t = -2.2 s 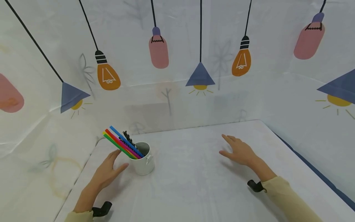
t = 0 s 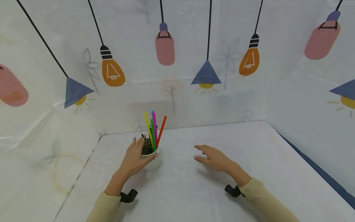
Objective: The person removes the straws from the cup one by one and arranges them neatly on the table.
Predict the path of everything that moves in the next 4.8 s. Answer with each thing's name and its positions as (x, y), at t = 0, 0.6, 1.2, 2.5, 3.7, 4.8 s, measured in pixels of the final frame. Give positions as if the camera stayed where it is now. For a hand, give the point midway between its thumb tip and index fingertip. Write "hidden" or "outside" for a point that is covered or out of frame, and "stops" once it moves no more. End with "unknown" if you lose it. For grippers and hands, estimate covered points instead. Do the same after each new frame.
green straw: (153, 134) (159, 131) (159, 131) (162, 126) (177, 125) (175, 149)
blue straw: (154, 128) (145, 127) stops
right hand: (195, 154) (172, 146) (157, 138) (159, 130) (177, 119) (175, 143)

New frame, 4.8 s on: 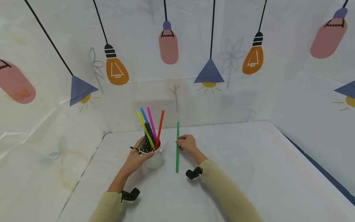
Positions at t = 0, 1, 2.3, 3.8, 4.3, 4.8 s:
red straw: (160, 129) (160, 129) (160, 129) (160, 129) (166, 126) (166, 125)
left hand: (149, 145) (150, 146) (144, 146) (140, 143) (146, 143) (146, 146)
right hand: (178, 141) (176, 146) (176, 146) (174, 138) (161, 136) (161, 136)

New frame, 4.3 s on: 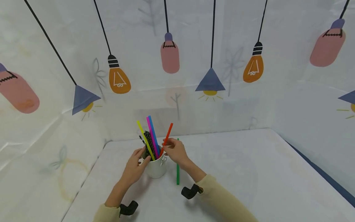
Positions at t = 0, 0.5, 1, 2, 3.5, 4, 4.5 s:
red straw: (167, 138) (168, 138) (171, 134) (186, 133) (186, 160) stops
right hand: (163, 145) (162, 145) (169, 138) (188, 124) (187, 152) stops

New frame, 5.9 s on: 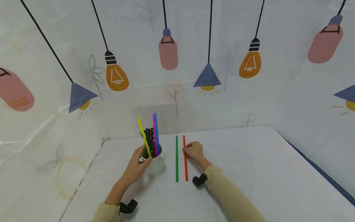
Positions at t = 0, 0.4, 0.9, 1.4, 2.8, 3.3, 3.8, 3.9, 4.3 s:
blue straw: (157, 134) (157, 134) (157, 134) (157, 134) (157, 134) (157, 133) (166, 124) (170, 122) (188, 123)
right hand: (185, 150) (185, 151) (185, 150) (186, 150) (156, 130) (156, 132) (168, 116) (173, 112) (192, 112)

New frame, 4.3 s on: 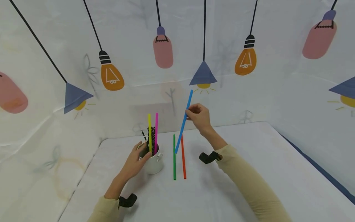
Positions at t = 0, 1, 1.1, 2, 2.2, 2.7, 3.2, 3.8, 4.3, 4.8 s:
blue straw: (184, 121) (195, 150) (195, 151) (192, 154) stops
right hand: (188, 110) (195, 137) (194, 138) (191, 143) stops

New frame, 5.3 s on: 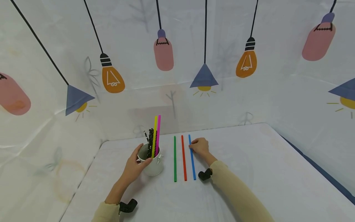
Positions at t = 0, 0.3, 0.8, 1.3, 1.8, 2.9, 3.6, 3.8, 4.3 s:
pink straw: (158, 134) (158, 134) (158, 134) (158, 134) (158, 134) (156, 135) (172, 123) (179, 125) (196, 136)
right hand: (191, 146) (191, 146) (191, 145) (176, 134) (161, 130) (155, 135) (174, 113) (182, 112) (195, 123)

